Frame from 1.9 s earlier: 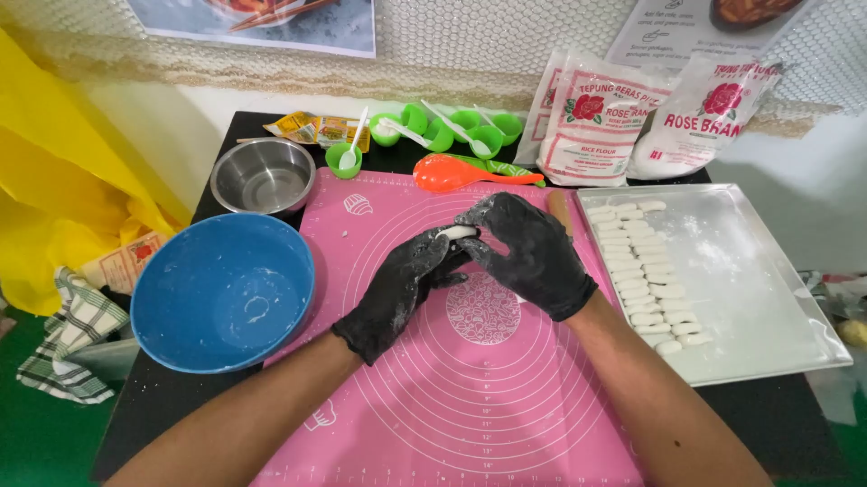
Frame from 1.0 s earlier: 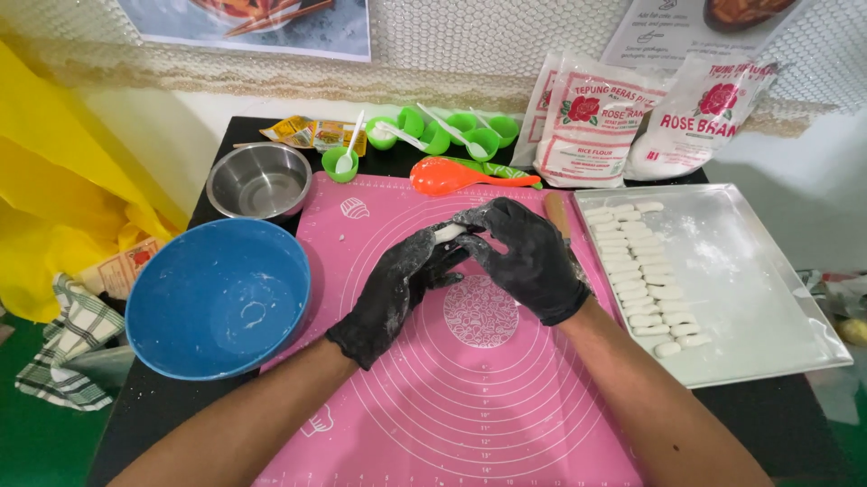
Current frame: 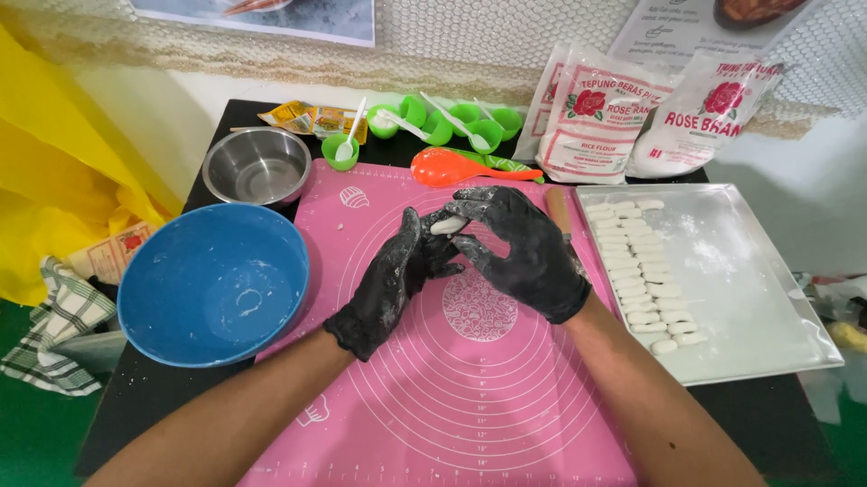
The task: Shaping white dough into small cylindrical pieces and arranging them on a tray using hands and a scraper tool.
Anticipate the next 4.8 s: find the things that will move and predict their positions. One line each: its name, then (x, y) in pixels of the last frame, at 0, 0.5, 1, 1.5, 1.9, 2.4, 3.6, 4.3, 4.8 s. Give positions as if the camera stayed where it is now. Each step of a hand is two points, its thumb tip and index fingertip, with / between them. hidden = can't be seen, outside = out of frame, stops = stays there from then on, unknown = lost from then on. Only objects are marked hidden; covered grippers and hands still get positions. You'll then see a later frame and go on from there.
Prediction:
small white dough cylinder: (448, 226) (447, 234) (448, 243) (444, 243) (446, 245) (446, 249) (454, 239) (454, 234) (451, 230)
left hand: (422, 211)/(458, 214) (409, 212)/(451, 203) (415, 213)/(447, 193) (424, 226)/(437, 194) (429, 228)/(429, 188) (433, 226)/(432, 190) (452, 242)/(445, 208) (440, 232)/(435, 201) (438, 227)/(426, 194)
right hand: (465, 228)/(464, 192) (445, 244)/(449, 219) (448, 248)/(451, 219) (453, 250)/(454, 226) (447, 251)/(455, 227) (448, 257)/(458, 231) (458, 250)/(466, 223) (468, 242)/(474, 223) (468, 243)/(474, 226)

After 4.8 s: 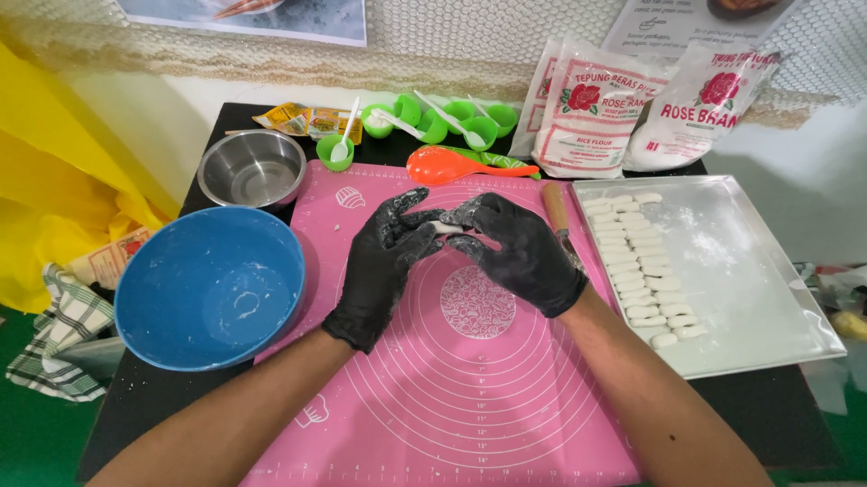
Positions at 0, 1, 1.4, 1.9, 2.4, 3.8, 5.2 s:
right hand: (463, 240)/(468, 223) (451, 235)/(458, 215) (463, 240)/(467, 219) (460, 242)/(464, 220) (453, 242)/(458, 219) (456, 240)/(460, 219) (458, 223)/(465, 206)

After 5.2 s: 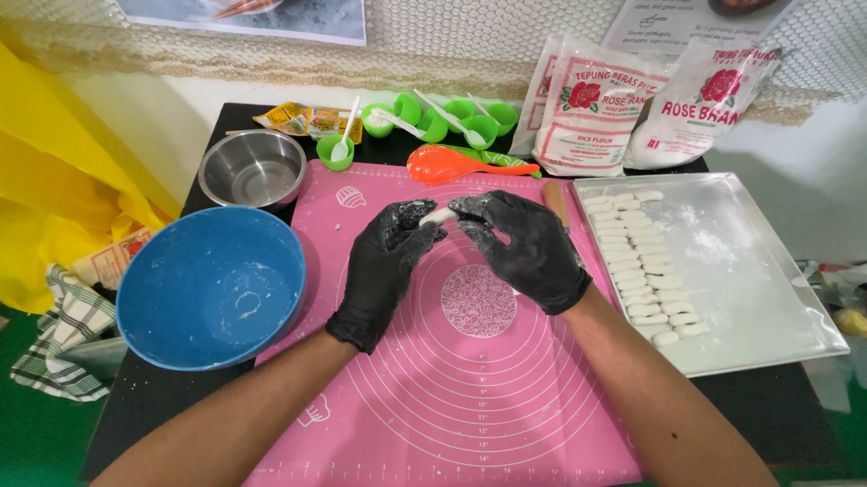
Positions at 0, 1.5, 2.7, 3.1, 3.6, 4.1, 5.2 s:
small white dough cylinder: (438, 216) (435, 221) (435, 222) (440, 225) (552, 148) (676, 179) (656, 199)
right hand: (457, 222)/(465, 205) (456, 223)/(459, 209) (456, 228)/(459, 200) (439, 235)/(453, 205) (550, 160)/(561, 124) (678, 180)/(685, 166) (658, 200)/(658, 190)

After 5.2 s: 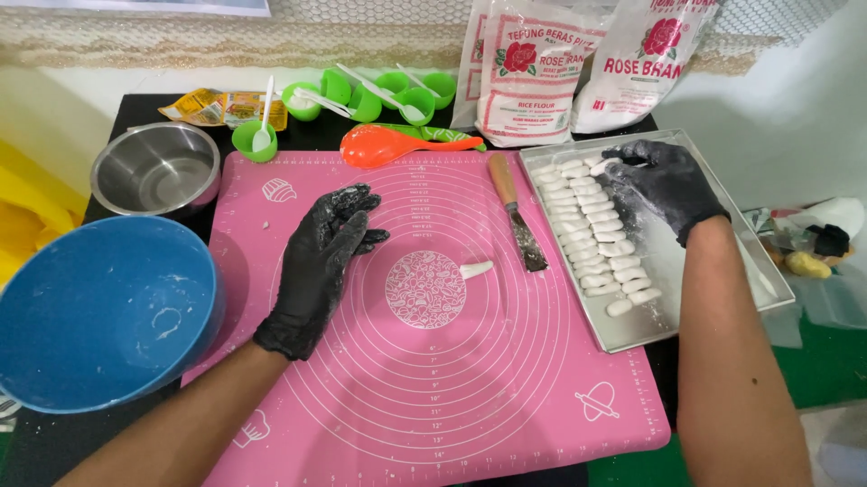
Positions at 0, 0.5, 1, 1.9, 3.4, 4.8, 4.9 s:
left hand: (361, 218)/(361, 191) (361, 219)/(362, 193) (361, 217)/(364, 195) (363, 216)/(368, 194) (413, 284)/(420, 255) (408, 282)/(416, 255) (409, 284)/(413, 248)

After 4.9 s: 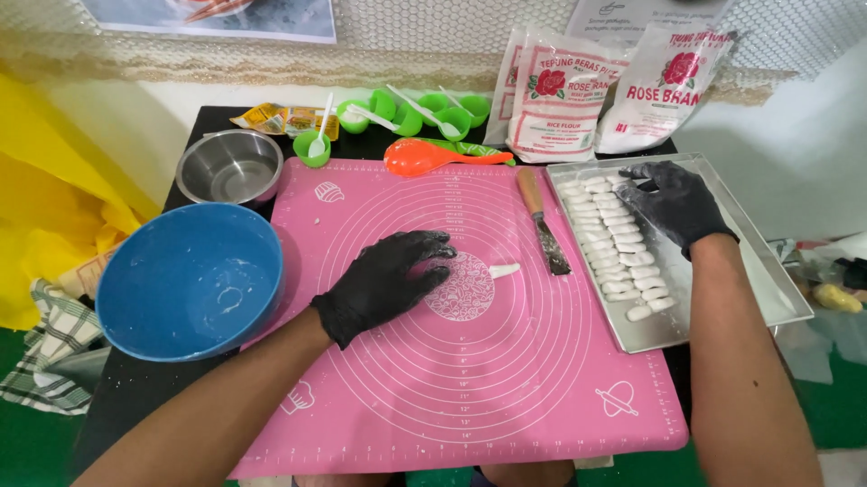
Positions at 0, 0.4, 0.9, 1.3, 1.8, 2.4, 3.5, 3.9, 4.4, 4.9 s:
metal scraper with wooden handle: (539, 219) (539, 219) (539, 219) (539, 219) (539, 219) (537, 221) (545, 189) (559, 182) (542, 190) (528, 199)
left hand: (443, 277)/(447, 245) (442, 276)/(448, 250) (445, 270)/(450, 248) (445, 274)/(449, 251) (447, 276)/(448, 251) (451, 289)/(452, 255) (456, 296)/(459, 252) stops
right hand: (623, 190)/(624, 175) (622, 187)/(623, 174) (617, 190)/(624, 174) (612, 177)/(624, 153) (492, 293)/(488, 263) (531, 232)/(535, 195) (539, 198)/(550, 184) (540, 194)/(560, 176) (535, 200)/(545, 185) (523, 212)/(528, 204)

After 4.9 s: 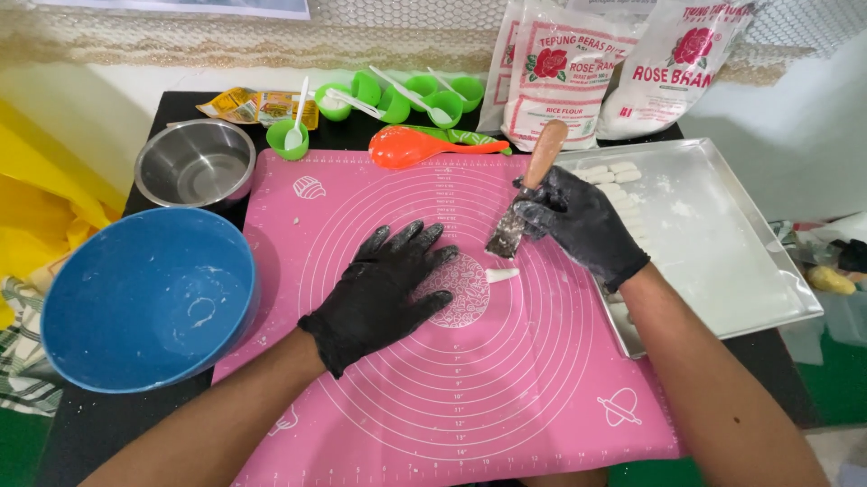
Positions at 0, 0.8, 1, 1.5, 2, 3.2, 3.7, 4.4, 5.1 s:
tapered white dough piece: (503, 275) (503, 275) (503, 275) (503, 275) (503, 275) (503, 275) (521, 315) (506, 303) (488, 320)
metal scraper with wooden handle: (527, 191) (530, 187) (518, 205) (519, 202) (519, 204) (518, 226) (515, 245) (527, 222) (532, 195)
left hand: (449, 297)/(451, 250) (449, 299)/(451, 251) (448, 300)/(452, 252) (449, 298)/(453, 251) (449, 299)/(453, 251) (479, 363)/(502, 323) (481, 379)/(510, 330) (473, 291)/(476, 239) (454, 265)/(460, 253)
right hand: (522, 205)/(527, 196) (522, 203)/(529, 192) (515, 221)/(515, 210) (516, 221)/(516, 210) (512, 221)/(515, 214) (514, 250)/(508, 233) (519, 267)/(506, 255) (524, 241)/(515, 228) (519, 217)/(516, 195)

